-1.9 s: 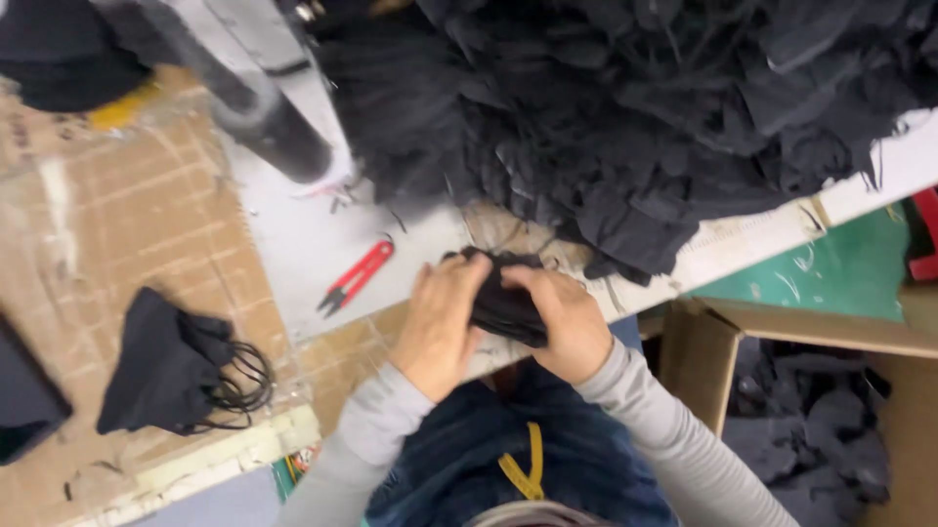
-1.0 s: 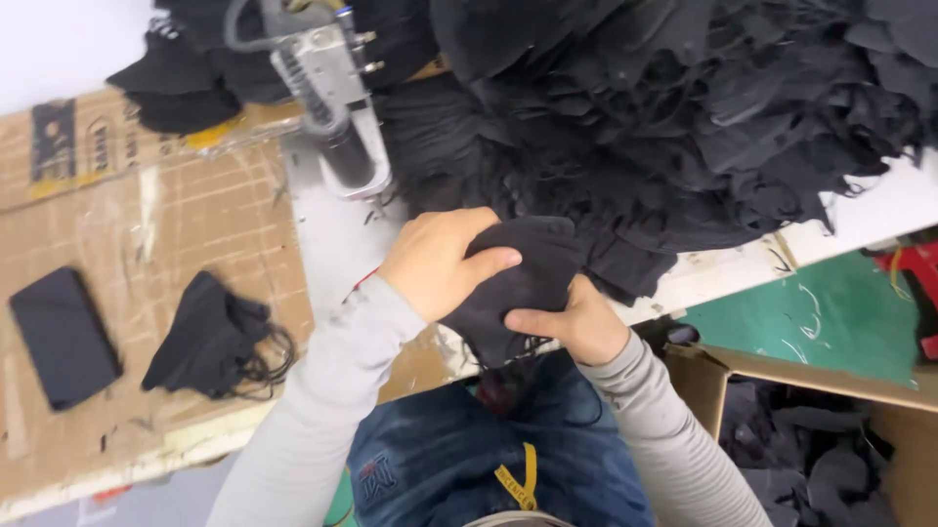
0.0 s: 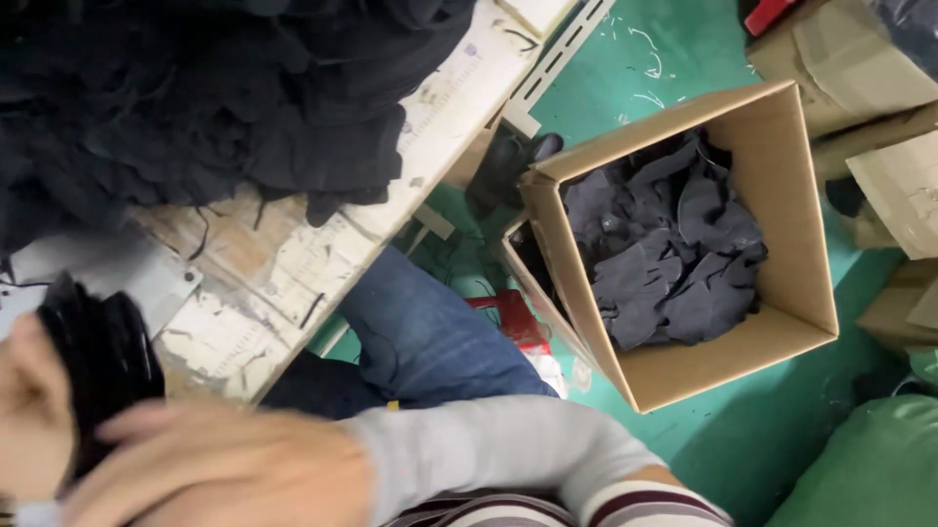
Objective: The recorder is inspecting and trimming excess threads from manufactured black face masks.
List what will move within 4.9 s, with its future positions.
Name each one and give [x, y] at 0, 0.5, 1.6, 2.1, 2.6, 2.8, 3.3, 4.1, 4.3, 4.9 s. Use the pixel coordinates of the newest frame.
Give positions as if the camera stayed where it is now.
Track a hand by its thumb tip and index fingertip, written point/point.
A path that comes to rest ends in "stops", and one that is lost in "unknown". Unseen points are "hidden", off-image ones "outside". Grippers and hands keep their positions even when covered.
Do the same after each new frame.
thick stack of black masks: [103, 366] [23, 295] [150, 413] outside [576, 290] hidden hidden hidden hidden hidden
small stack of black masks: hidden hidden hidden hidden [305, 190] [305, 190] [291, 198] [244, 398] [259, 407] [322, 374]
black face mask: hidden hidden hidden hidden hidden hidden hidden [347, 180] [395, 200] [389, 214]
left hand: [36, 355]/[36, 372] outside [5, 379]/[54, 429] outside [338, 278]/[325, 263] [319, 225]/[312, 195] [320, 266]/[309, 219] [271, 419]/[262, 402] [279, 431]/[269, 412] [339, 390]/[332, 374]
right hand: outside/[192, 519] [545, 308]/[540, 336] [252, 491]/[295, 462] [517, 328]/[503, 329] [594, 267]/[594, 240] [523, 201]/[531, 182] [386, 250]/[382, 229] [382, 221]/[392, 208] [442, 253]/[452, 227] [437, 236]/[436, 216]

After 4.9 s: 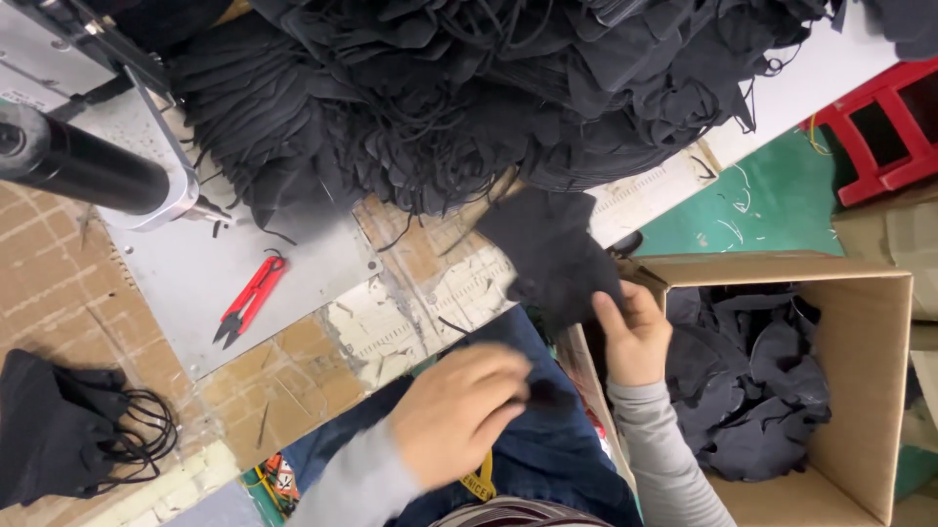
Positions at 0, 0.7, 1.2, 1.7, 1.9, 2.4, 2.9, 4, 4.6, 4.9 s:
small stack of black masks: [535, 392] [502, 311] [508, 409] [478, 384] [456, 371] [359, 473] [443, 380] [269, 331] [727, 373] hidden
black face mask: [557, 263] [663, 252] [593, 242] [495, 358] hidden hidden hidden hidden hidden hidden
left hand: [514, 409]/[510, 392] [481, 320]/[472, 299] [482, 411]/[477, 392] [463, 411]/[455, 392] [430, 392]/[421, 362] [363, 372]/[345, 364] [419, 373]/[407, 352] [203, 322]/[181, 343] [398, 324]/[368, 296] [273, 303]/[238, 282]
right hand: [596, 297]/[600, 280] [707, 265]/[708, 258] [649, 239]/[648, 226] [483, 390]/[475, 350] [448, 418]/[446, 414] [566, 357]/[559, 329] [407, 449]/[403, 427] [581, 396]/[597, 397] [749, 387]/[759, 345] unknown

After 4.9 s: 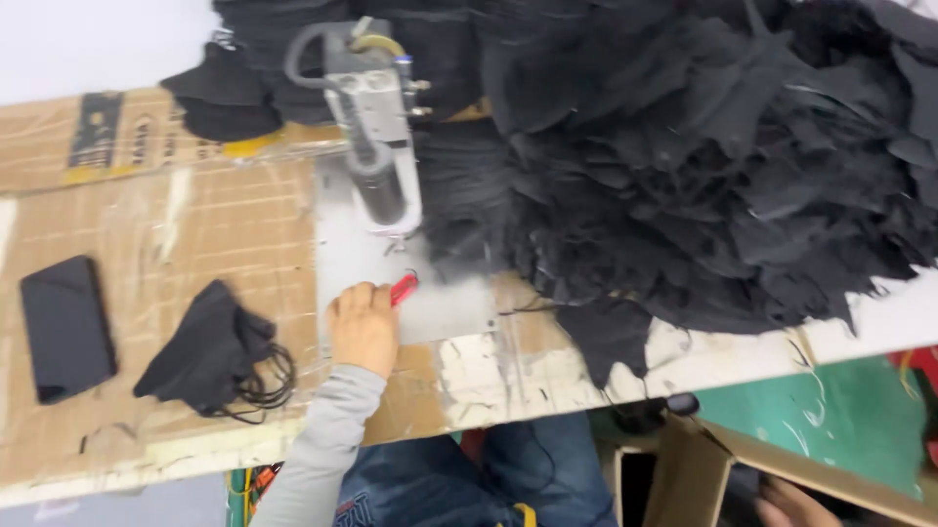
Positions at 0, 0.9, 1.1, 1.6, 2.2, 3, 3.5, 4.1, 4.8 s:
red thread snips: [396, 293] [504, 352] [487, 348] [494, 328] stops
thin stack of black masks: [457, 249] [453, 253] [436, 296] [456, 335] [481, 390] [535, 422] [422, 327] outside hidden
black face mask: [605, 335] [605, 335] [605, 335] [605, 335] [605, 335] [605, 335] [605, 335] [605, 335] [533, 369]
left hand: [399, 310]/[384, 283] [453, 260]/[446, 255] [432, 314]/[430, 291] [442, 338]/[444, 319] [480, 346]/[477, 340] [553, 381]/[545, 367] [440, 321]/[450, 316] [540, 378]/[534, 376] [517, 402]/[523, 380]

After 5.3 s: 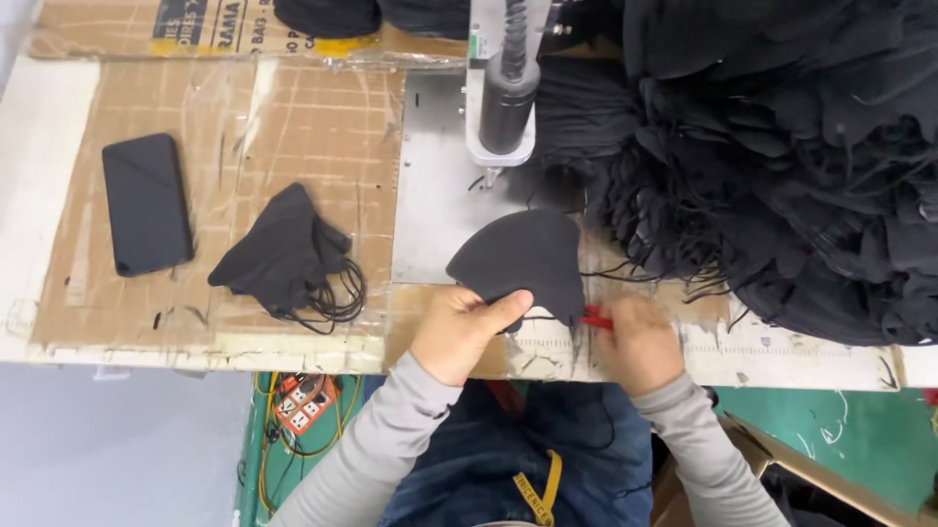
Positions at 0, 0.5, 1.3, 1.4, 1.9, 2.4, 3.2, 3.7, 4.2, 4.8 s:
red thread snips: [594, 318] [643, 379] [605, 390] [637, 442] [660, 380] [663, 372] [656, 262] [675, 383] [723, 414] [755, 304]
black face mask: [523, 261] [572, 277] [590, 297] [585, 298] [588, 312] [585, 307] [488, 277] [485, 276] [481, 264] [481, 264]
bundle of black masks with ear loops: hidden hidden hidden hidden [656, 222] [656, 222] [656, 222] [616, 296] [648, 274] [704, 288]
left hand: [521, 299]/[528, 305] [577, 317]/[562, 351] [590, 333]/[580, 358] [584, 329]/[584, 343] [571, 318]/[594, 315] [569, 307]/[597, 311] [472, 293]/[450, 299] [464, 289]/[434, 279] [627, 356]/[655, 328] [645, 249]/[641, 211]
right hand: [604, 326]/[611, 311] [620, 399]/[614, 347] [600, 414]/[605, 369] [622, 441]/[624, 391] [636, 407]/[649, 354] [626, 399]/[643, 347] [621, 274]/[658, 248] [667, 376]/[655, 338] [709, 406]/[690, 365] [693, 305]/[716, 290]

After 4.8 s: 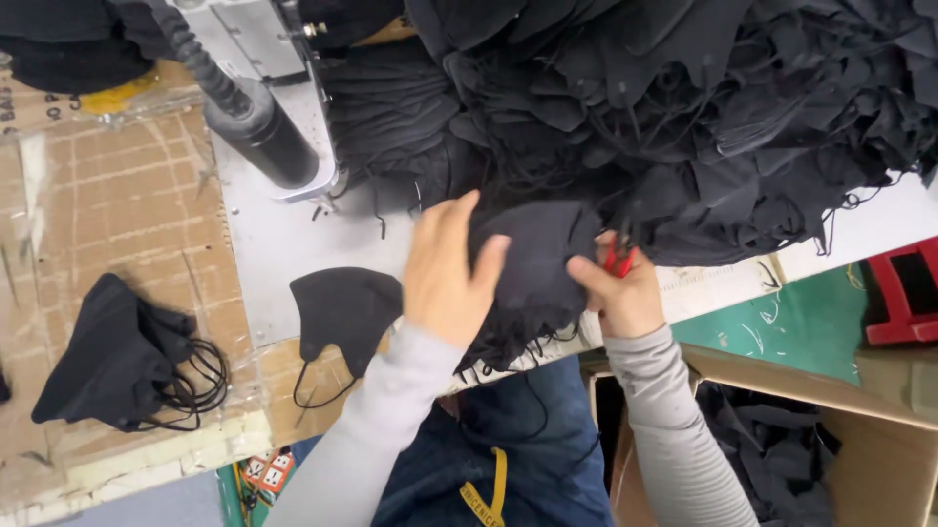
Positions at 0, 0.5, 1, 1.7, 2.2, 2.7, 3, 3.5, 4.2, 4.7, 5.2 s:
red thread snips: [620, 256] [658, 322] [537, 287] [593, 321] [515, 369] [526, 488] [540, 370] [551, 438] [513, 273] [509, 280] [686, 318]
bundle of black masks with ear loops: [528, 285] [494, 288] stops
black face mask: [535, 252] [481, 236] [440, 298] [469, 244] [495, 278] [482, 291] [468, 294] [457, 355] [341, 307] stops
black face mask: hidden hidden hidden hidden hidden hidden hidden [518, 259] [512, 253] [532, 244] [682, 228]
left hand: [492, 238]/[475, 200] [426, 227]/[429, 215] [427, 257]/[432, 248] [415, 258]/[426, 243] [449, 291]/[459, 285] [450, 308]/[448, 290] [422, 305]/[425, 265] [406, 341]/[400, 327] [452, 274]/[447, 247] [438, 295]/[439, 276] [529, 282]/[542, 273]
right hand: [577, 265]/[597, 241] [625, 295]/[634, 273] [502, 299]/[510, 292] [560, 323]/[539, 324] [498, 383]/[499, 338] [518, 483]/[498, 435] [535, 388]/[532, 336] [552, 433]/[542, 402] [496, 286]/[526, 256] [523, 290]/[533, 274] [669, 301]/[674, 278]

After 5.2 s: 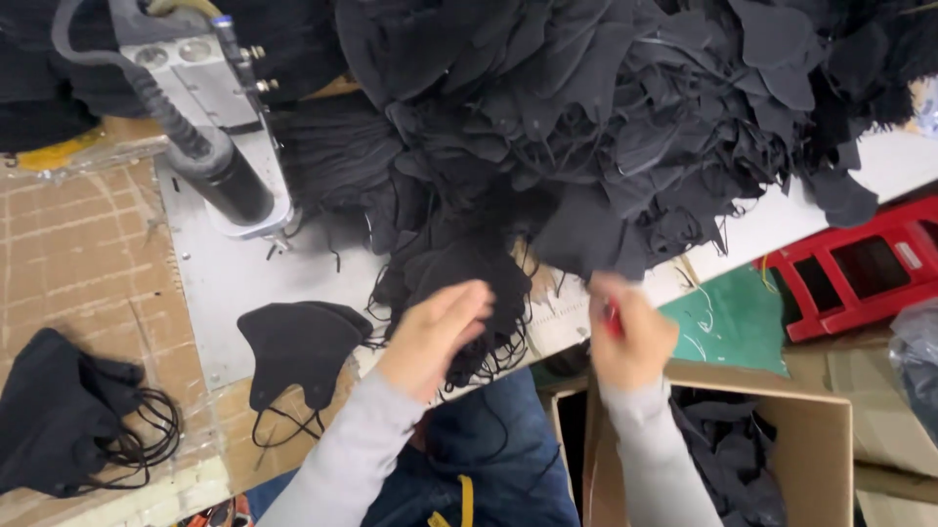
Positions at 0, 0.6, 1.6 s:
red thread snips: [611, 318] [560, 367] [553, 405]
black face mask: [589, 237] [464, 289] [503, 349]
left hand: [470, 302]/[482, 293] [458, 302]/[463, 281] [489, 357]/[488, 337]
right hand: [595, 305]/[595, 284] [567, 377]/[557, 342] [562, 414]/[561, 375]

